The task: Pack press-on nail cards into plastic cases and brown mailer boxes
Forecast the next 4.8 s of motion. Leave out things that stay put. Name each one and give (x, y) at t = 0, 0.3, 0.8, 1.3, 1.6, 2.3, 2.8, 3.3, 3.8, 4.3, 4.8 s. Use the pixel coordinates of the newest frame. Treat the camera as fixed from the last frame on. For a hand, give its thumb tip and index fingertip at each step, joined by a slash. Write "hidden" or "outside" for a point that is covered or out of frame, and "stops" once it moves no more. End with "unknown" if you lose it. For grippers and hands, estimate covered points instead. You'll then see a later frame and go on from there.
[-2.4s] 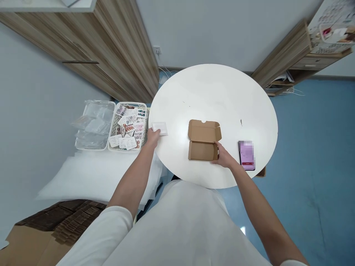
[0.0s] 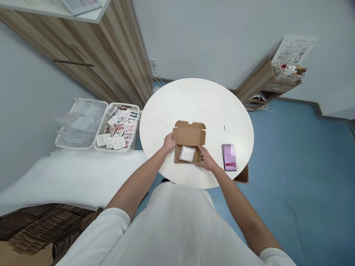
brown cardboard mailer box: (188, 147) (187, 148) (188, 152) (187, 154) (188, 155) (187, 156) (186, 157) (185, 155) (185, 156) (186, 154) (187, 160)
left hand: (178, 140)/(177, 137) (174, 145)/(175, 145) (175, 152)/(177, 144) (172, 141)/(177, 146) (179, 144)/(178, 148) (178, 148)/(175, 152) (167, 141)/(175, 144) (173, 156)/(173, 144) (173, 157)/(172, 150) (174, 158)/(175, 148) (173, 160)/(177, 150)
right hand: (197, 165)/(199, 146) (197, 162)/(207, 144) (196, 163)/(198, 148) (201, 159)/(197, 149) (201, 157)/(196, 149) (201, 160)/(194, 148) (201, 154)/(198, 143) (197, 149)/(195, 145) (196, 149)/(195, 145) (197, 148)/(195, 146) (196, 161)/(198, 148)

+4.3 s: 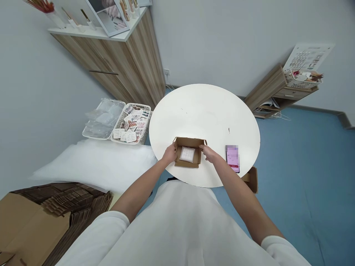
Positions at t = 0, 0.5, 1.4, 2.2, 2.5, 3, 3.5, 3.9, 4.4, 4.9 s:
left hand: (177, 153)/(179, 145) (176, 155)/(180, 146) (177, 156)/(175, 151) (174, 154)/(175, 148) (176, 150)/(177, 149) (179, 155)/(174, 145) (180, 156)/(179, 152) (180, 160)/(175, 152) (180, 164)/(177, 152) (180, 152)/(179, 147)
right hand: (199, 146)/(198, 144) (198, 157)/(200, 146) (198, 155)/(200, 146) (196, 155)/(199, 146) (195, 158)/(199, 147) (206, 158)/(204, 154) (195, 159)/(195, 155) (195, 161)/(196, 154) (199, 160)/(196, 159) (201, 151)/(198, 154)

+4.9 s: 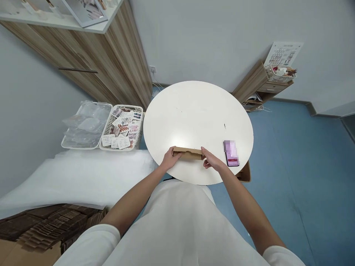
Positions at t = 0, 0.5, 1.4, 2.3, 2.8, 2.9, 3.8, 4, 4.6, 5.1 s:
brown cardboard mailer box: (188, 154) (189, 151) (187, 153) (187, 152) (188, 153) (188, 153) (188, 153) (189, 153) (190, 155) (196, 155)
left hand: (181, 153)/(179, 147) (182, 150)/(175, 143) (181, 153)/(175, 146) (180, 152)/(177, 143) (177, 157)/(180, 147) (176, 156)/(180, 147) (177, 154)/(178, 148) (176, 157)/(178, 151) (181, 158)/(178, 153) (187, 159)/(185, 150)
right hand: (203, 150)/(199, 152) (204, 149)/(202, 145) (203, 150)/(200, 147) (201, 153)/(200, 148) (202, 155)/(199, 149) (202, 156)/(199, 149) (200, 158)/(202, 151) (201, 160)/(202, 154) (201, 159)/(204, 156) (208, 159)/(210, 154)

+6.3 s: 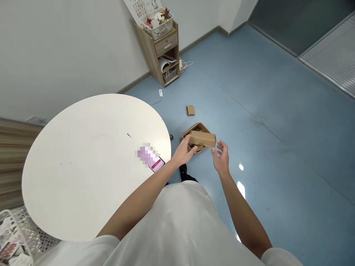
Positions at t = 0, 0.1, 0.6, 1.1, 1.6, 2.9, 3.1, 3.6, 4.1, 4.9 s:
card of red-brown press-on nails: outside outside outside outside outside outside outside outside outside (95, 221)
left hand: (196, 148)/(190, 136) (193, 150)/(187, 137) (138, 188)/(137, 181) (120, 220)/(122, 212) (122, 214)/(123, 207) outside outside outside outside (78, 237)/(100, 216)
right hand: (214, 150)/(219, 141) (210, 151)/(216, 142) (167, 172)/(166, 164) (151, 176)/(150, 165) (142, 180)/(139, 170) (19, 262)/(15, 263) (27, 261)/(19, 258) (28, 264)/(22, 265) (21, 260)/(13, 257) (96, 213)/(102, 210)

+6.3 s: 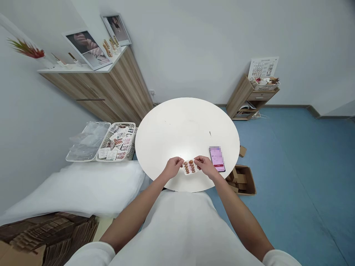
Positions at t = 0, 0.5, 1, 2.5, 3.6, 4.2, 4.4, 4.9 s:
card of red-brown press-on nails: (189, 167) (188, 162) (187, 162) (145, 148) stops
left hand: (183, 161)/(184, 165) (182, 163)/(182, 166) (182, 170)/(181, 154) (141, 152)/(141, 146) (138, 169)/(138, 166) (115, 184)/(115, 180) (96, 179)/(97, 177) (78, 156)/(76, 158)
right hand: (194, 161)/(194, 163) (195, 159)/(194, 158) (193, 161)/(191, 156) (146, 152)/(151, 144) (148, 172)/(149, 166) (129, 175)/(131, 165) (108, 169)/(111, 159) (83, 153)/(90, 149)

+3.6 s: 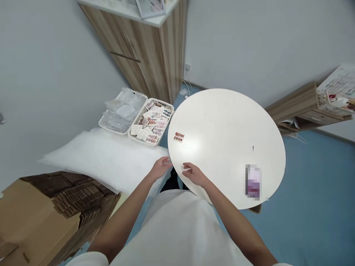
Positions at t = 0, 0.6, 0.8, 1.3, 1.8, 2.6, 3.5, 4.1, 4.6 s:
clear plastic case: hidden hidden hidden (117, 126) (118, 126) (145, 147) (241, 183) (229, 184) (228, 181)
left hand: (172, 163)/(170, 158) (152, 176)/(149, 168) (134, 164)/(132, 158) (114, 126)/(110, 126) (114, 125)/(112, 124) (136, 141)/(140, 142) (235, 181)/(231, 170) (227, 194)/(229, 168) (227, 187)/(228, 169)
right hand: (183, 172)/(183, 164) (167, 171)/(167, 158) (146, 157)/(148, 144) (120, 125)/(125, 121) (116, 128)/(121, 124) (150, 152)/(156, 145) (252, 194)/(248, 188) (242, 191)/(239, 187) (241, 189)/(229, 185)

